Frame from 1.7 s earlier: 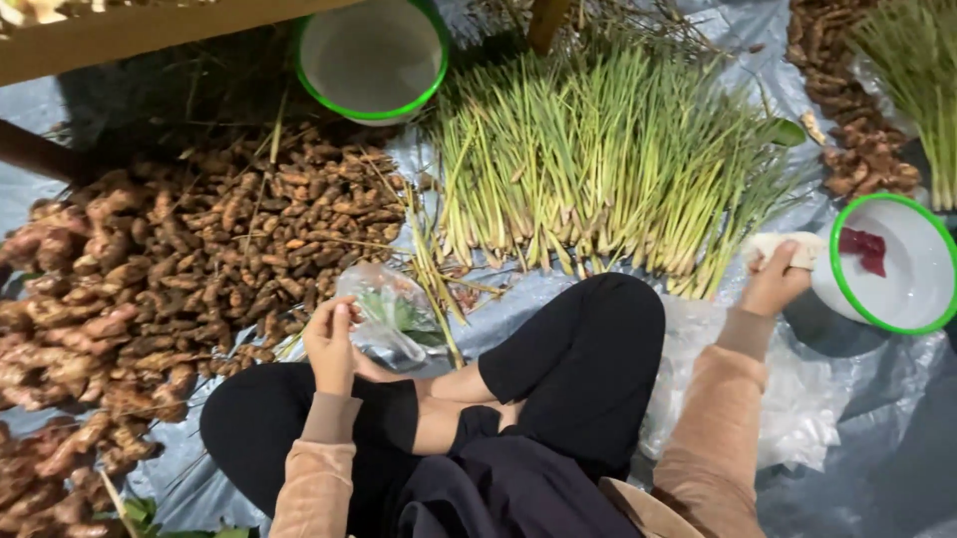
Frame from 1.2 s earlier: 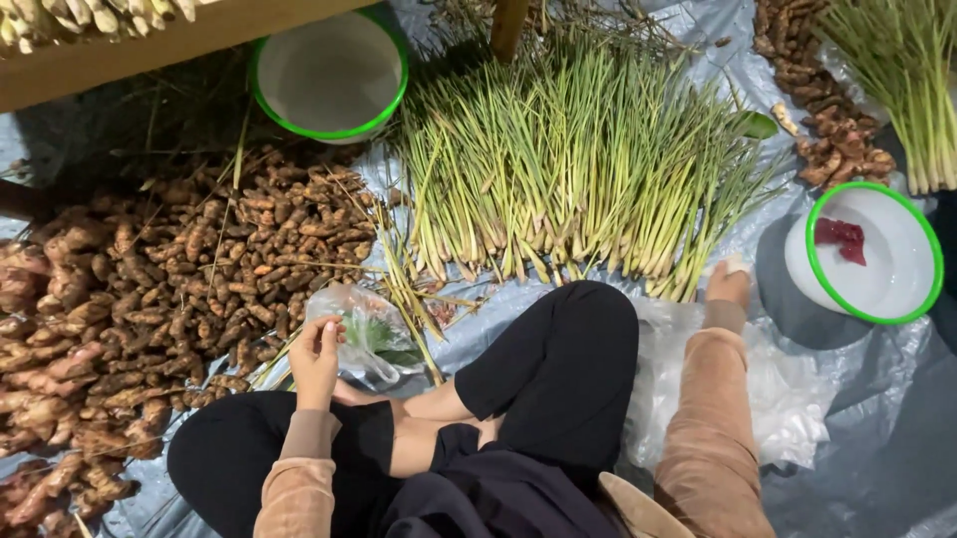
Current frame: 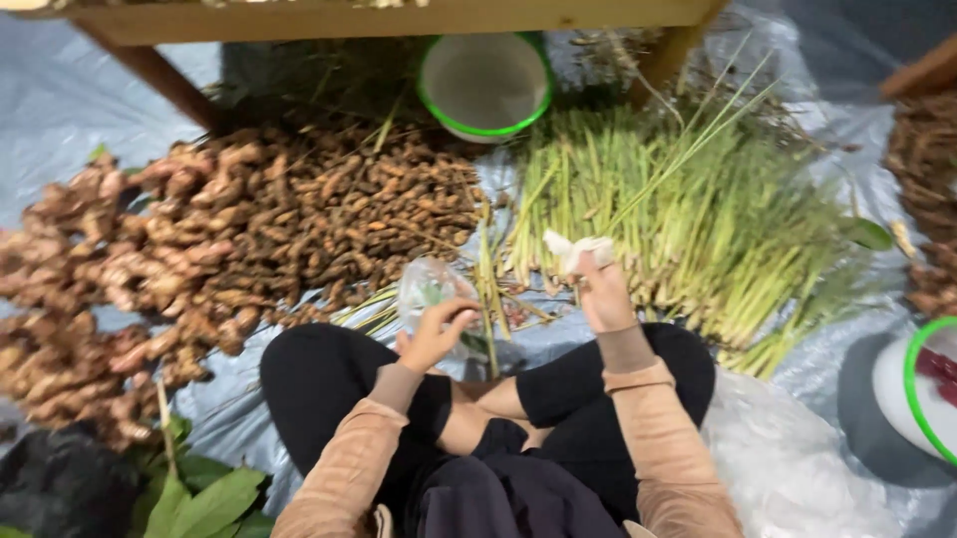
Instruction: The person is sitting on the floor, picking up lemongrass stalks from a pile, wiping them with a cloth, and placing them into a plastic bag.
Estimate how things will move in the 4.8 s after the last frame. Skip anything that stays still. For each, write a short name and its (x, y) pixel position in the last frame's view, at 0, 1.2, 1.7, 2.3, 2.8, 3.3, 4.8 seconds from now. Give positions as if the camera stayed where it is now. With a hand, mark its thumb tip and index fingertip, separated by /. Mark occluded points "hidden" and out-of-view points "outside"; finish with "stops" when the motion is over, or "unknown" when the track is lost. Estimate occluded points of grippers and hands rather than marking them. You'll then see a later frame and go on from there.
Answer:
white cloth: (580, 251) (561, 272) (569, 272) (597, 269) (658, 274) (602, 258) (566, 261)
lemongrass stalk: (661, 176) (593, 243) (600, 251) (609, 263) (653, 277) (604, 261) (583, 251)
left hand: (469, 311)/(481, 305) (514, 315)/(516, 301) (509, 293)/(512, 298) (464, 278)/(475, 276) (440, 272)/(446, 272) (491, 298)/(503, 294) (500, 318)/(500, 325)
right hand: (582, 250)/(585, 247) (563, 266)/(561, 265) (570, 260)/(558, 279) (601, 263)/(592, 267) (658, 265)/(662, 266) (613, 250)/(609, 252) (601, 259)/(575, 247)

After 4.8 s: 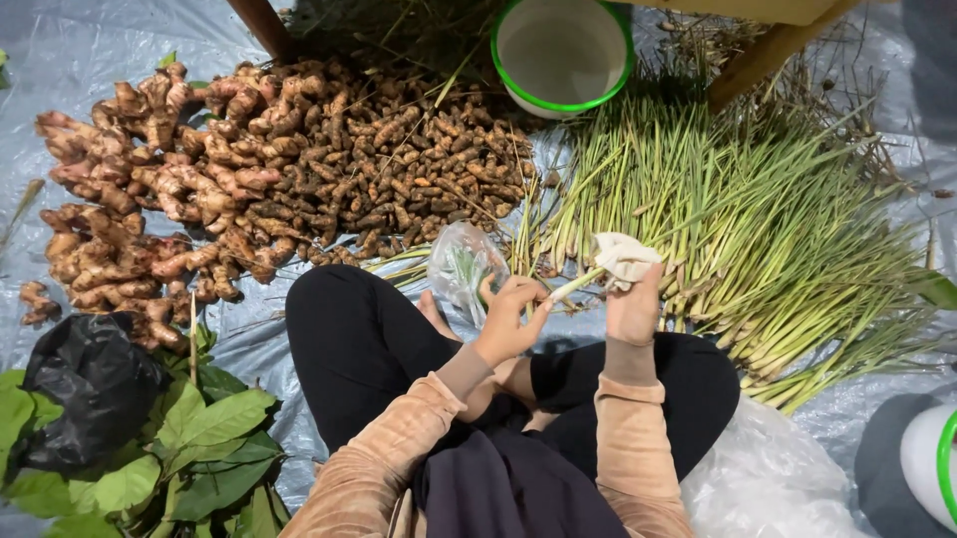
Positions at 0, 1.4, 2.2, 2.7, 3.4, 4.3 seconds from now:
white cloth: (624, 257) (603, 280) (699, 284) (748, 299) (565, 279) (554, 290)
lemongrass stalk: (646, 250) (641, 246) (650, 303) (623, 317) (619, 237) (654, 192)
left hand: (548, 302)/(545, 309) (546, 324)/(549, 328) (510, 357)/(497, 373) (467, 356)/(458, 373) (537, 322)/(539, 333) (539, 306)/(536, 325)
right hand: (662, 261)/(636, 245) (602, 272)/(590, 271) (723, 273)/(711, 270) (783, 296)/(769, 287) (581, 278)/(566, 281) (559, 283)/(552, 277)

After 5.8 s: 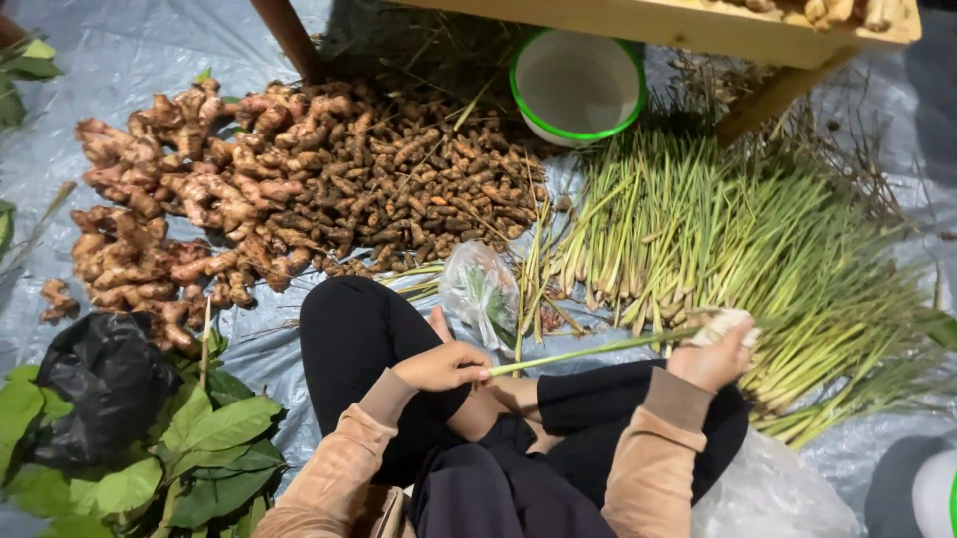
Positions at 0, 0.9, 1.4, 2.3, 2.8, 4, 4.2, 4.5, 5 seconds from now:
white cloth: (724, 326) (531, 312) (534, 325) (554, 298) (619, 305) (569, 309) (598, 308) (550, 296) (621, 303)
lemongrass stalk: (636, 342) (588, 171) (576, 173) (580, 227) (650, 288) (616, 256) (633, 275) (611, 224) (654, 284)
left hand: (491, 371)/(484, 385) (512, 298)/(521, 300) (516, 313)/(527, 313) (527, 324)/(529, 328) (534, 359)/(537, 371) (533, 342)/(534, 357) (536, 353)/(536, 367) (536, 326)/(539, 339) (540, 351)/(541, 365)
right hand: (754, 314)/(743, 314) (516, 319)/(520, 320) (522, 325)/(521, 310) (565, 309)/(554, 293) (631, 293)/(623, 287) (576, 305)/(562, 307) (605, 296)/(593, 296) (562, 296)/(550, 289) (630, 293)/(626, 287)

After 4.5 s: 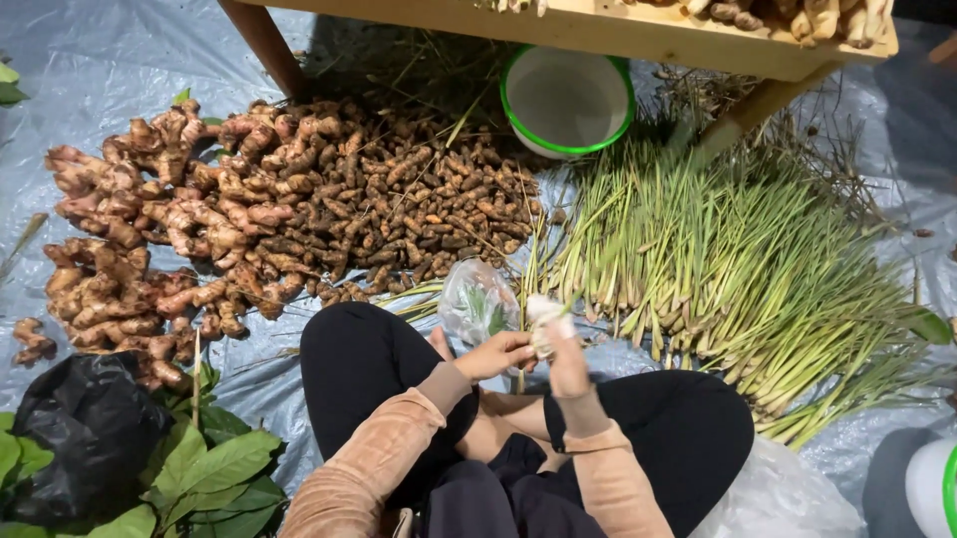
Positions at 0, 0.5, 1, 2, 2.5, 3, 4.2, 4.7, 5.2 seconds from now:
white cloth: (547, 318) (617, 323) (642, 316) (568, 314) (553, 323) (657, 316) (707, 310) (533, 308) (588, 319)
lemongrass stalk: (606, 247) (650, 305) (661, 309) (606, 239) (617, 258) (679, 310) (688, 314) (584, 219) (624, 297)
left hand: (534, 349)/(538, 362) (540, 375)/(542, 389) (538, 381)/(542, 394) (534, 339)/(542, 349) (537, 345)/(540, 360) (543, 378)/(545, 393) (540, 377)/(541, 391) (525, 333)/(529, 345) (524, 363)/(514, 382)
right hand: (559, 319)/(547, 312) (625, 313)/(621, 307) (660, 312)/(650, 300) (572, 326)/(571, 300) (564, 324)/(552, 316) (677, 312)/(669, 299) (720, 311)/(717, 299) (532, 324)/(524, 314) (577, 325)/(572, 318)

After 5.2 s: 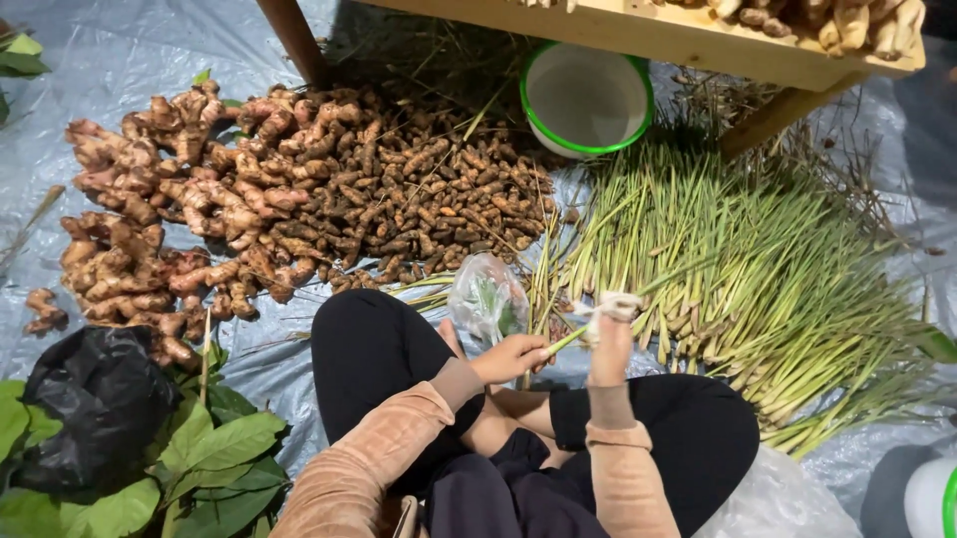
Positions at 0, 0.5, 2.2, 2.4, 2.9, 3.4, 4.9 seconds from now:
white cloth: (612, 309) (632, 300) (603, 317) (606, 310) (655, 294) (940, 440) (828, 349)
right hand: (601, 314)/(596, 308) (631, 300)/(628, 299) (613, 318)/(607, 308) (615, 311)/(608, 305) (672, 298)/(662, 299) outside/(941, 440) (854, 341)/(846, 349)

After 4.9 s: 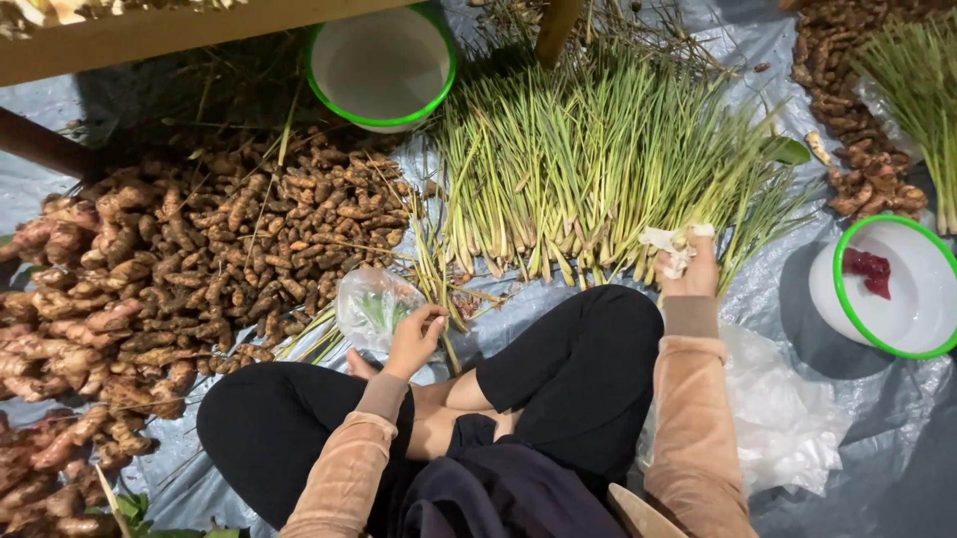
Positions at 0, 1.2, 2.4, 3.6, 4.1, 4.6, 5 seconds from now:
white cloth: (673, 247) (436, 313) (461, 284) (487, 289) (483, 312) (485, 300) (484, 297)
lemongrass stalk: (718, 187) (413, 184) (404, 215) (263, 270) (278, 275) (238, 210) (442, 211)
left hand: (441, 318)/(446, 314) (423, 301)/(427, 295) (435, 307)/(435, 299) (345, 291)/(346, 282) (335, 292)/(332, 287) (310, 268)/(315, 256) (446, 318)/(447, 308)
right hand: (689, 231)/(686, 240) (439, 326)/(439, 321) (458, 288)/(453, 286) (480, 295)/(488, 273) (483, 313)/(490, 291) (491, 313)/(493, 301) (484, 306)/(478, 307)

